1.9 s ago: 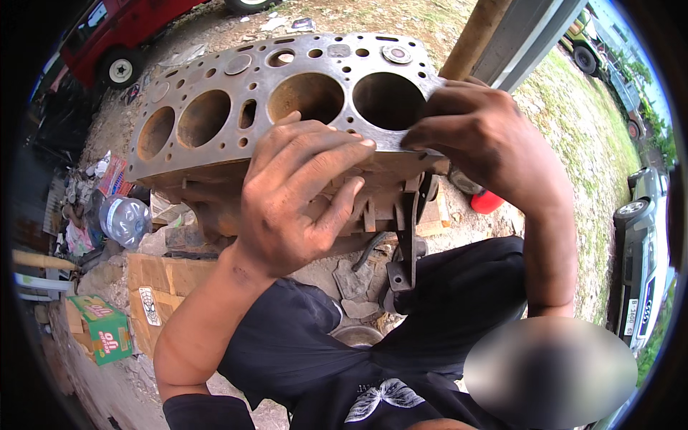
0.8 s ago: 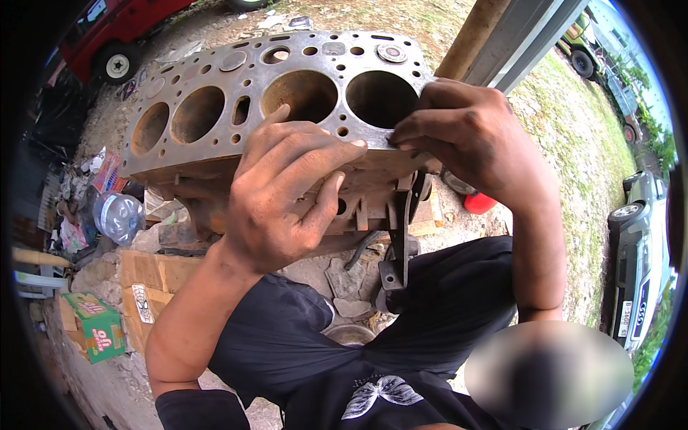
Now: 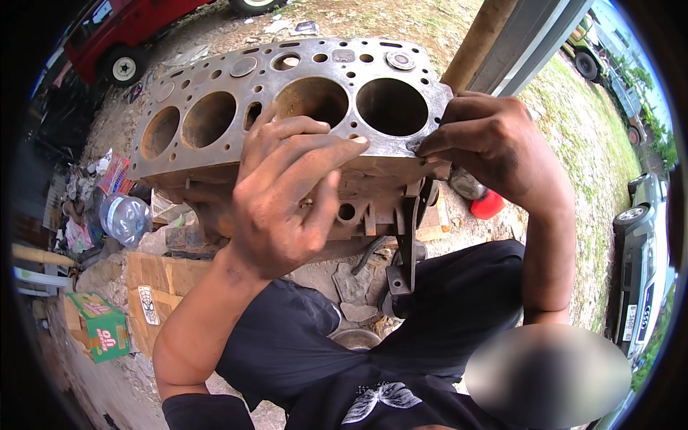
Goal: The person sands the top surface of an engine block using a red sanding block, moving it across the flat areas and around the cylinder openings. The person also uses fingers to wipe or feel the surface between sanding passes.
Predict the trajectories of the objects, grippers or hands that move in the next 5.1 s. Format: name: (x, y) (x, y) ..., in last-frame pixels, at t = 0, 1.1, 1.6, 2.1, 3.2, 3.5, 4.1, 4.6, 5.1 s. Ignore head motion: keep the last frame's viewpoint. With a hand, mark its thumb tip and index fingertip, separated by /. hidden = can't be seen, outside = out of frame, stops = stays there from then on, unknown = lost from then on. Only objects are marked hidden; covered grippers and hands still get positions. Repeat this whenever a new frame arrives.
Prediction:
folded red sandpaper: hidden hidden hidden hidden hidden hidden (504, 111) (518, 112) (481, 109)
left hand: (316, 177)/(356, 144) (278, 187)/(320, 124) (275, 190)/(316, 125) (278, 193)/(319, 126) (282, 197)/(323, 126) (282, 196)/(322, 125) (279, 179)/(313, 133) (269, 187)/(309, 137) (299, 181)/(322, 122)
right hand: (434, 154)/(430, 145) (412, 149)/(403, 139) (420, 153)/(408, 143) (422, 152)/(409, 140) (425, 150)/(415, 142) (438, 155)/(431, 144) (508, 82)/(502, 61) (534, 77)/(534, 54) (474, 92)/(499, 41)

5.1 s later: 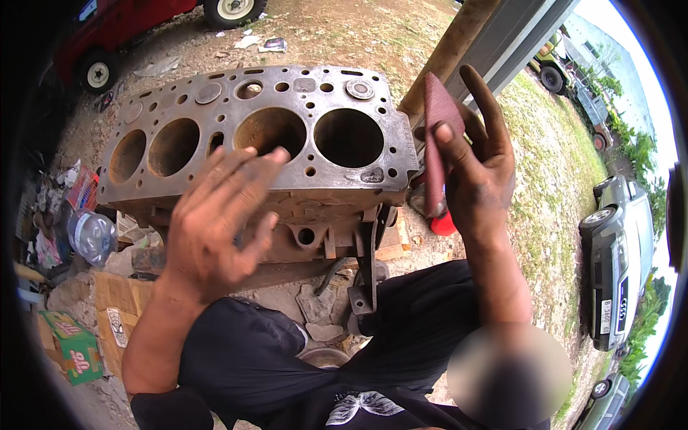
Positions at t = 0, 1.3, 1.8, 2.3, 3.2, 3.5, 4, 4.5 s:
folded red sandpaper: (437, 140) (360, 206) (325, 238) (334, 221) (408, 161) (395, 166) (397, 152) (399, 150)
left hand: (261, 212)/(283, 155) (324, 230)/(326, 218) (310, 216)/(315, 219) (314, 246)/(315, 212) (276, 211)/(279, 183) (277, 216)/(280, 189) stops
right hand: (431, 126)/(461, 71) (339, 218)/(353, 204) (356, 227)/(319, 219) (350, 239)/(332, 187) (412, 168)/(398, 145) (405, 176)/(390, 153) (399, 168)/(394, 147) (393, 156)/(399, 150)

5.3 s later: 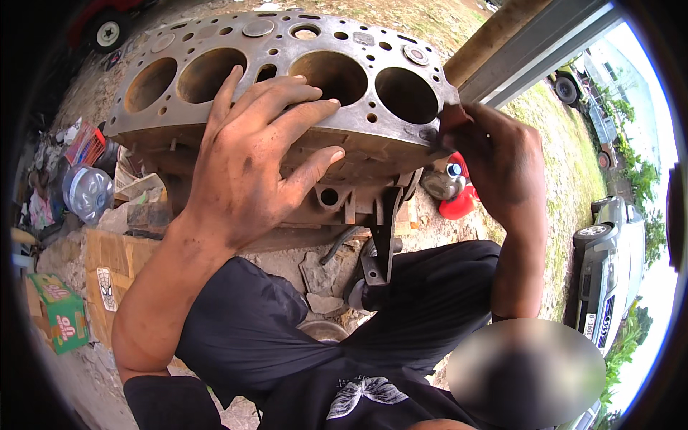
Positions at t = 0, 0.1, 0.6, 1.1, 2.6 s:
right hand: (447, 117)/(448, 118) (444, 117)/(447, 119) (444, 114)/(445, 109) (444, 123)/(441, 108) (442, 131)/(439, 119)

